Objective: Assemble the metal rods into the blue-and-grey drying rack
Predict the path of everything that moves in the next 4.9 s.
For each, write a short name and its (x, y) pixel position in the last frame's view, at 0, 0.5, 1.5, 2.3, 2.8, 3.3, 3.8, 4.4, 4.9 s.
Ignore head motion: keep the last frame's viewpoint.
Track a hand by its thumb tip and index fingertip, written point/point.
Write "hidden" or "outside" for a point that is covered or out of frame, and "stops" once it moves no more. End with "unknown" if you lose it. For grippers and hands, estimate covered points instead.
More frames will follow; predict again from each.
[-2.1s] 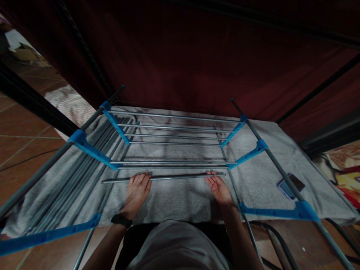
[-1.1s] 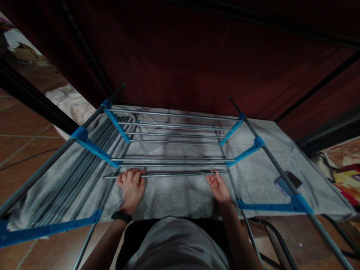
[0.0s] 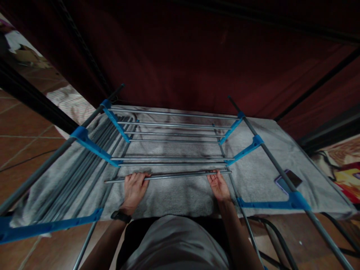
grey metal rod: (168, 176) (168, 176) (172, 175) (174, 184) (172, 182) (173, 184) (177, 186) (178, 183) (178, 180)
left hand: (147, 179)/(149, 177) (144, 179)/(146, 177) (143, 179)/(145, 175) (145, 189)/(147, 185) (139, 187)/(142, 182) (142, 189)/(146, 185) (145, 191)/(146, 189) (146, 191)/(145, 187) (141, 187)/(143, 181)
right hand: (217, 171)/(219, 172) (216, 173)/(219, 170) (218, 173)/(221, 170) (217, 180)/(217, 180) (218, 178)/(219, 180) (222, 177)/(222, 179) (219, 179)/(219, 177) (217, 176)/(218, 177) (216, 175)/(217, 174)

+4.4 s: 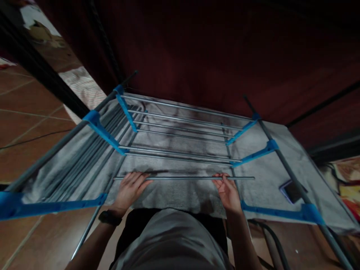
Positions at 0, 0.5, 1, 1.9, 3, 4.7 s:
grey metal rod: (183, 178) (184, 175) (181, 171) (171, 171) (167, 169) (184, 171)
left hand: (151, 182)/(150, 178) (145, 177)/(148, 172) (145, 174)/(146, 169) (136, 162)/(140, 164) (112, 156)/(119, 154) unknown
right hand: (224, 176)/(224, 177) (223, 176)/(223, 174) (224, 176)/(224, 177) (217, 177)/(217, 178) (217, 178)/(217, 180) (230, 174)/(229, 172)

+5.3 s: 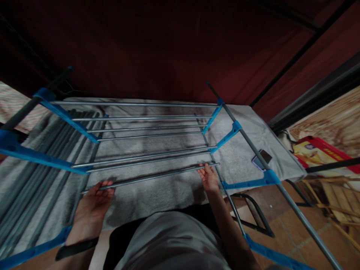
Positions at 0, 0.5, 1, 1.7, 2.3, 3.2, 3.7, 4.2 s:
left hand: (105, 189)/(102, 183) (113, 186)/(113, 180) (119, 187)/(121, 184) (121, 187)/(122, 184) (122, 185)/(124, 182) (122, 184)/(122, 182) (121, 183)/(121, 181) (120, 184)/(119, 181)

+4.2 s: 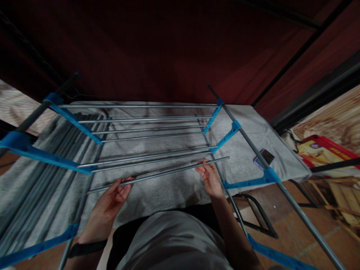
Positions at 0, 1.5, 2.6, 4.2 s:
grey metal rod: (168, 172) (161, 172) (162, 171) (158, 166)
left hand: (123, 184)/(122, 180) (118, 179)/(118, 179) (116, 180)/(117, 175) (113, 185)/(111, 178)
right hand: (204, 163)/(205, 162) (203, 165)/(204, 164) (205, 163)/(205, 163) (210, 147)/(208, 149)

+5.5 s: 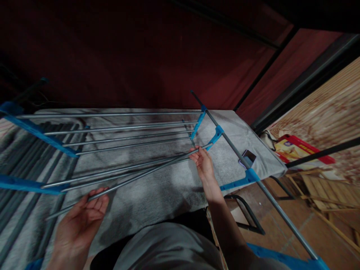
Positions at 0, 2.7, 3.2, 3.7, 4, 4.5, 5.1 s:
grey metal rod: (151, 172) hidden hidden (131, 154) (124, 156) (130, 151) (130, 152)
right hand: (199, 147)/(198, 149) (222, 140)/(223, 131) (224, 140)/(223, 133) (223, 138)/(222, 134) (216, 139)/(225, 133) (214, 143)/(224, 131) (184, 153)/(185, 150)

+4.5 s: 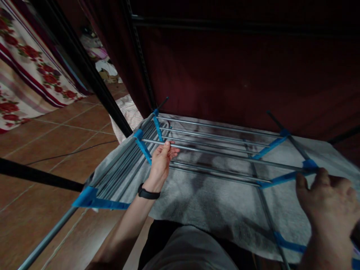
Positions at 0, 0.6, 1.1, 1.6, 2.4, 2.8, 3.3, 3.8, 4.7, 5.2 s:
left hand: (171, 140)/(172, 147) (170, 140)/(173, 146) (170, 143)/(173, 153) (148, 145)/(140, 141) (145, 144)/(145, 139) stops
right hand: (298, 176)/(321, 166) (253, 173)/(251, 170) (245, 158)/(242, 157) (246, 159)/(245, 162) (247, 160)/(247, 164) (247, 160)/(248, 163) (248, 160)/(248, 165) (247, 158)/(247, 165) (245, 162)/(248, 164) (246, 161)/(248, 165)

